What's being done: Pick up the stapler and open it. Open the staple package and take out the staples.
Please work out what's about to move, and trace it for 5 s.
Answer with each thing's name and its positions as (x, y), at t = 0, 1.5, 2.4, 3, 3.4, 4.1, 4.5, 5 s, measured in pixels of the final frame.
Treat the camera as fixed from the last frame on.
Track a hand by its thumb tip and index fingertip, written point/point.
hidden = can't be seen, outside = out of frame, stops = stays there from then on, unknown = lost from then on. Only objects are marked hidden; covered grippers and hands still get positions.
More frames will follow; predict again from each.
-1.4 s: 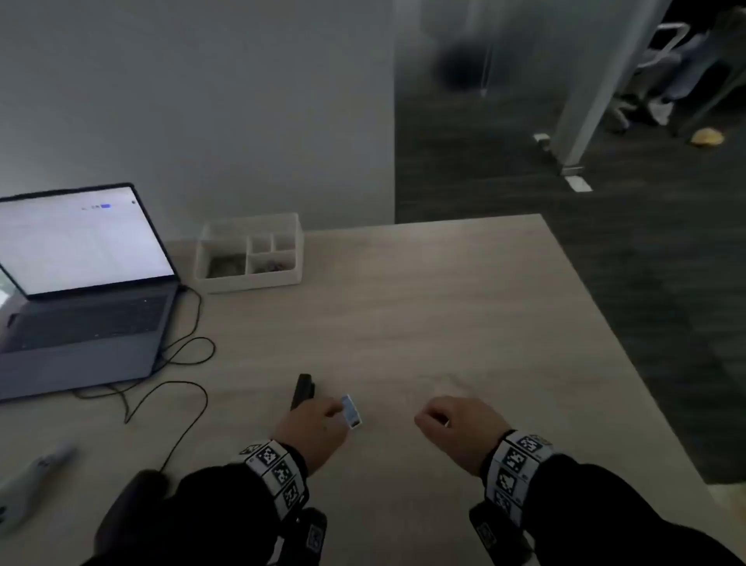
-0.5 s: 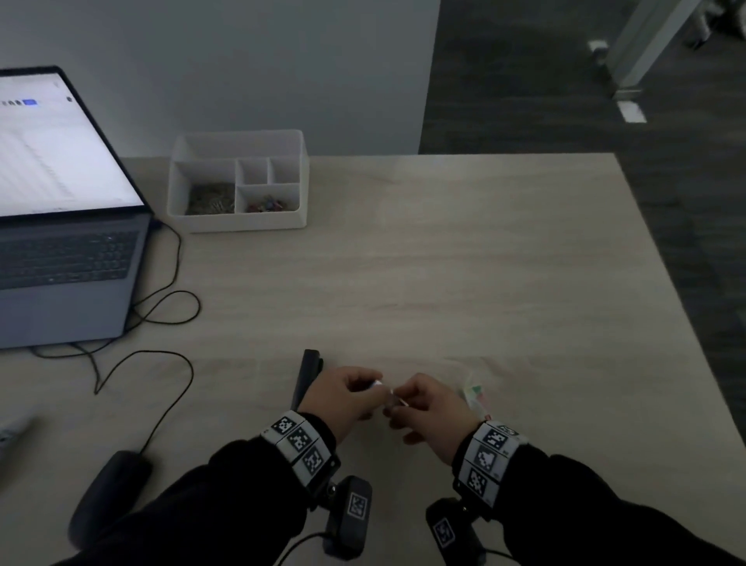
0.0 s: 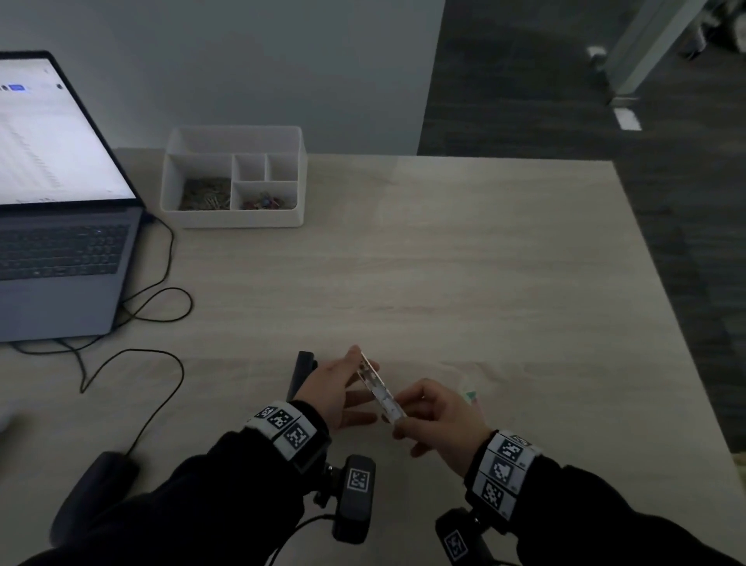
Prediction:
black stapler: (302, 373) (348, 409) (393, 363) (373, 354) (378, 355) (383, 367) stops
small blue and white stapler: (380, 390) hidden (400, 397) stops
small white staple box: (472, 399) (472, 399) (472, 399) (472, 399) (472, 399) (472, 399) (467, 417) (446, 448)
left hand: (358, 346)/(383, 368) (359, 425)/(357, 406) (342, 391)/(348, 373) (334, 407)/(337, 385) (350, 405)/(345, 389) (348, 398)/(348, 392) (393, 428)/(397, 425) (426, 449)/(442, 436)
right hand: (395, 423)/(397, 407) (356, 415)/(345, 387) (416, 315)/(400, 321) (406, 313)/(423, 304) (408, 319)/(424, 300) (501, 377)/(487, 371) (467, 439)/(465, 412) (459, 466)/(446, 431)

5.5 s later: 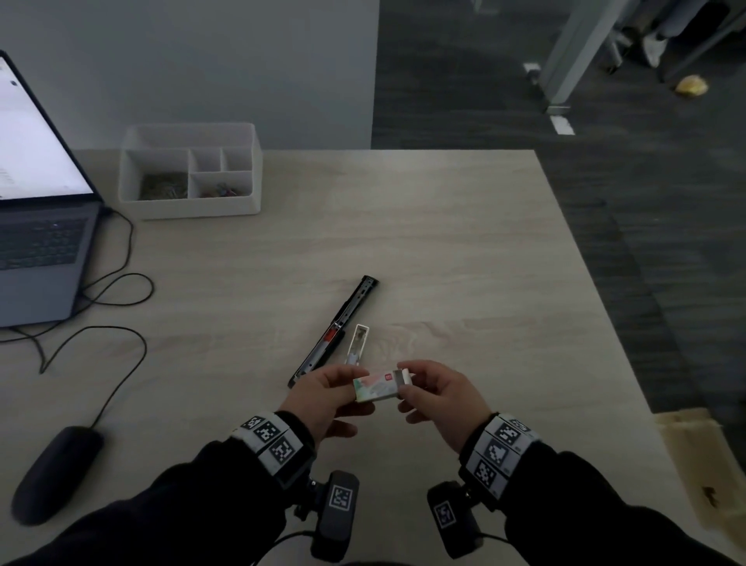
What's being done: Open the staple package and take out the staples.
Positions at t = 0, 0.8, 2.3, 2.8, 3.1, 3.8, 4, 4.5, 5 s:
small white staple box: (381, 385) (365, 391) (356, 398) (358, 398) (359, 395) (361, 389) stops
left hand: (359, 385)/(368, 377) (360, 384)/(349, 383) (352, 392)/(343, 391) (351, 394)/(343, 392) (351, 390)/(344, 390) (354, 383)/(345, 384) stops
right hand: (400, 390)/(396, 368) (390, 383)/(385, 381) (373, 389)/(374, 392) (384, 389)/(388, 384) (397, 382)/(398, 378) (377, 384)/(387, 385) (378, 382)/(386, 383) (378, 382)/(386, 383) (434, 372)/(445, 383)

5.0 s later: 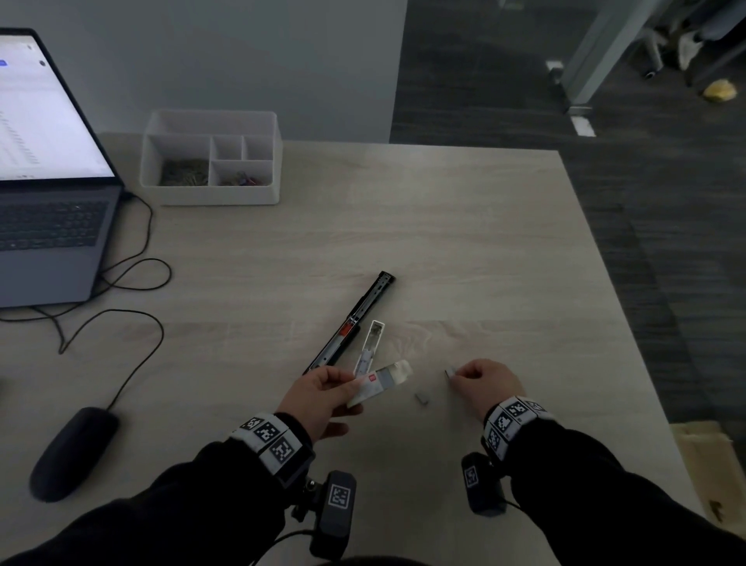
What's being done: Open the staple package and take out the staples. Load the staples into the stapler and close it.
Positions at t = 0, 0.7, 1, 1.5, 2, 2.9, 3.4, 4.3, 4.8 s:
small white staple box: (375, 383) (382, 383) (381, 382) (381, 386) (385, 386) (450, 339) stops
strip of staples: (450, 373) hidden hidden hidden hidden (452, 377) (450, 375) (420, 363) (359, 338)
left hand: (365, 378)/(357, 379) (372, 378)/(365, 380) (369, 380)/(363, 382) (373, 381)/(364, 382) (388, 376)/(375, 378) (348, 356)/(348, 361) (341, 360)/(328, 340) (333, 352)/(331, 339) (351, 370)/(339, 330)
right hand: (448, 372)/(459, 383) (409, 374)/(408, 350) (407, 374)/(408, 363) (405, 379)/(408, 379) (397, 378)/(401, 380) (464, 345)/(468, 348) (445, 388)/(437, 361) (413, 371)/(420, 362) (365, 335)/(370, 337)

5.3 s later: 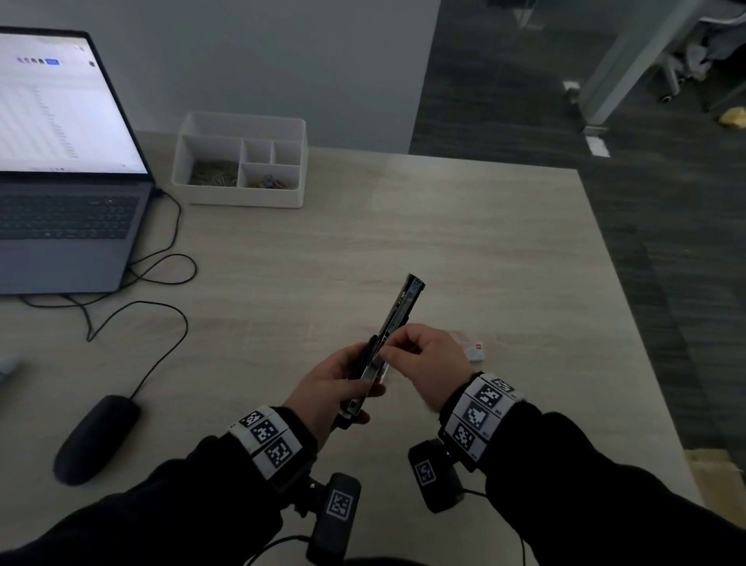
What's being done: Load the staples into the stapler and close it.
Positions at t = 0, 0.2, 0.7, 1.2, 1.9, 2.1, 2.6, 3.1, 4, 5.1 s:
black stapler: (381, 343) (382, 343) (383, 348) (389, 360) (391, 361) (390, 368) (390, 372) (393, 374) (394, 361) (344, 361)
strip of staples: (378, 357) (371, 369) (366, 377) (369, 387) (369, 391) (367, 395) (365, 400) (367, 402) (366, 393) hidden
strip of staples: hidden hidden hidden (459, 384) (405, 368) (390, 371) (384, 376) (386, 379) (377, 380) hidden
left hand: (372, 385)/(376, 346) (371, 384)/(378, 345) (361, 354)/(379, 350) (373, 380)/(383, 359) (366, 363)/(386, 364) (372, 362)/(387, 374) (370, 364)/(387, 383) (371, 363)/(389, 378) (370, 354)/(389, 365) (357, 361)/(332, 344)
right hand: (383, 348)/(386, 353) (377, 361)/(377, 366) (420, 346)/(415, 357) (456, 395)/(451, 375) (406, 369)/(407, 359) (391, 370)/(391, 362) (391, 376)/(382, 365) (393, 378)/(386, 368) (418, 342)/(419, 347) (414, 360)/(415, 354)

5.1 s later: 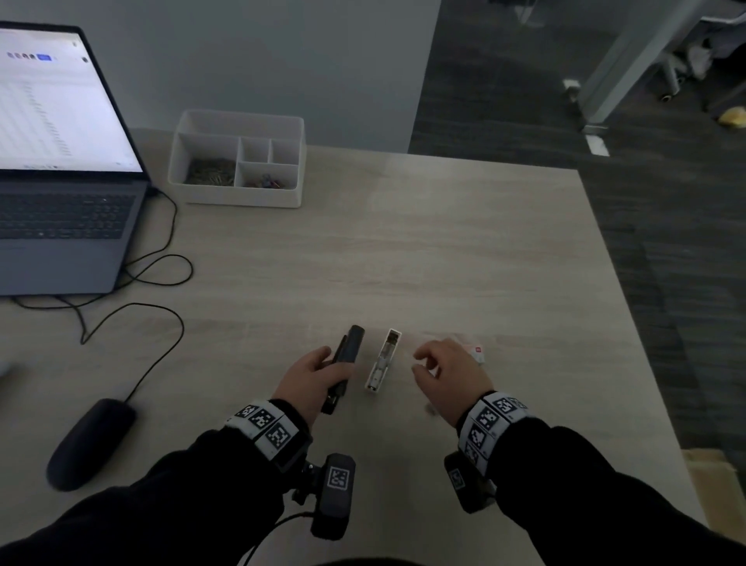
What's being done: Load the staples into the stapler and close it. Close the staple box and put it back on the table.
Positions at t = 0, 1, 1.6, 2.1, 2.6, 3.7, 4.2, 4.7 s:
black stapler: (343, 366) (327, 329) (324, 335) stops
small blue and white stapler: (384, 361) (384, 361) (380, 355) (400, 364) (401, 370) (389, 364) (385, 394) (383, 384)
left hand: (356, 365)/(330, 347) (326, 346)/(320, 325) (348, 339)/(360, 332) (397, 356)/(409, 360) (393, 359)/(409, 364) (384, 355)/(398, 355) (383, 357)/(394, 367) (388, 389)/(383, 348)
right hand: (413, 364)/(414, 357) (402, 345)/(400, 342) (394, 345)/(394, 341) (409, 349)/(405, 344) (411, 357)/(407, 361) (400, 365)/(393, 371) (385, 385)/(387, 373) (378, 407)/(385, 388)

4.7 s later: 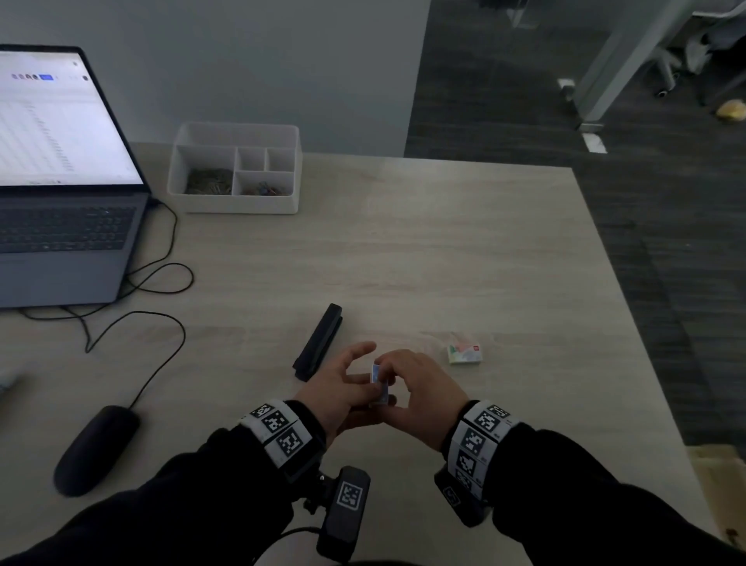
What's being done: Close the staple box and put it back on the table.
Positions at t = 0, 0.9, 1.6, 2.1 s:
black stapler: (318, 342) (333, 333) (343, 319) (344, 318)
small blue and white stapler: (379, 383) (398, 342) (399, 334) (399, 334)
small white staple box: (465, 352) (465, 352) (452, 347) (444, 331)
left hand: (384, 388)/(380, 348) (340, 338)/(334, 323) (352, 321)/(344, 312) (351, 317)/(334, 307)
right hand: (375, 406)/(382, 387) (390, 354)/(390, 321) (445, 362)/(441, 343) (431, 315)/(449, 318)

